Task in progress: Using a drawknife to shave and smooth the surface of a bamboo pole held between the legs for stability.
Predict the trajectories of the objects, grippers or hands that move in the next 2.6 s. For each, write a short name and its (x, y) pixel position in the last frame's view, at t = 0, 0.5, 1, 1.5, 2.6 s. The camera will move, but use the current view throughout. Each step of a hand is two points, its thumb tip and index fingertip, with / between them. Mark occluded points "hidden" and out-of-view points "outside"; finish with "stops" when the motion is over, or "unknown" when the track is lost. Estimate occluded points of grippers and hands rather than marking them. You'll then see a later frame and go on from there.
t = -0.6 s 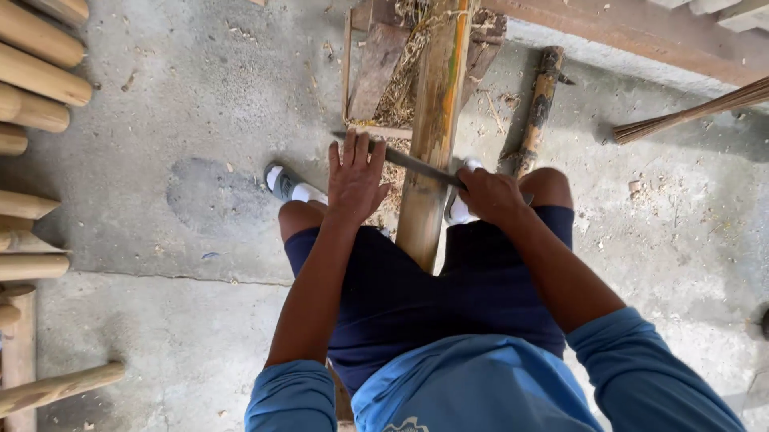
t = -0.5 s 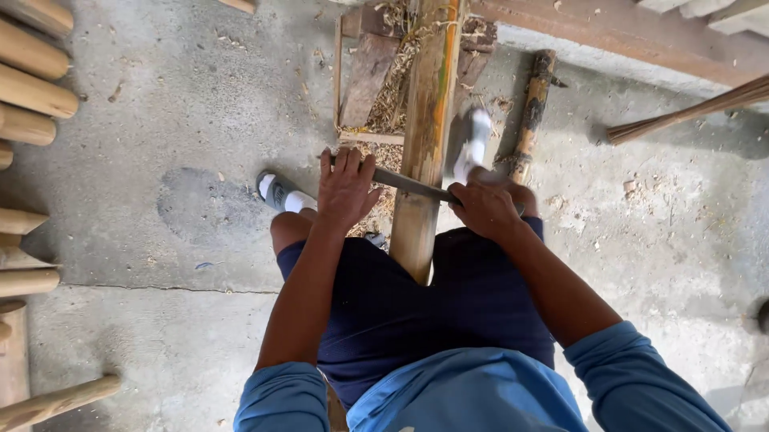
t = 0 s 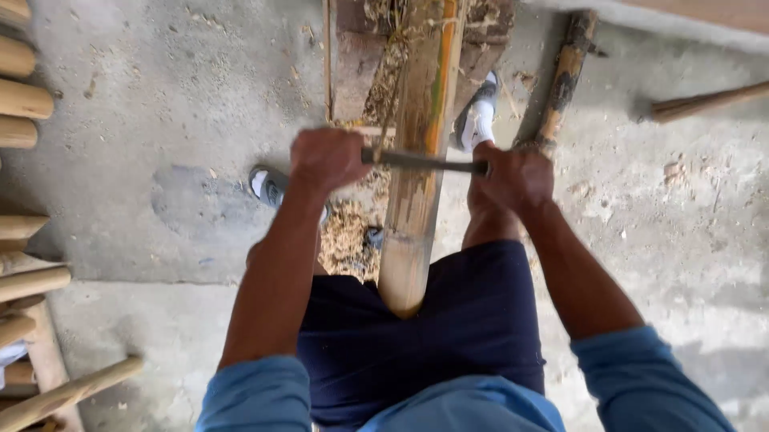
long metal drawknife: (418, 162) (429, 45) (414, 159) (411, 218) (435, 53)
left hand: (368, 157)/(345, 156) (374, 54)/(347, 43) (369, 164)/(347, 169) (369, 226)/(348, 224) (371, 51)/(352, 57)
right hand: (477, 160)/(487, 160) (496, 56)/(507, 57) (472, 163)/(487, 162) (467, 222)/(479, 221) unknown

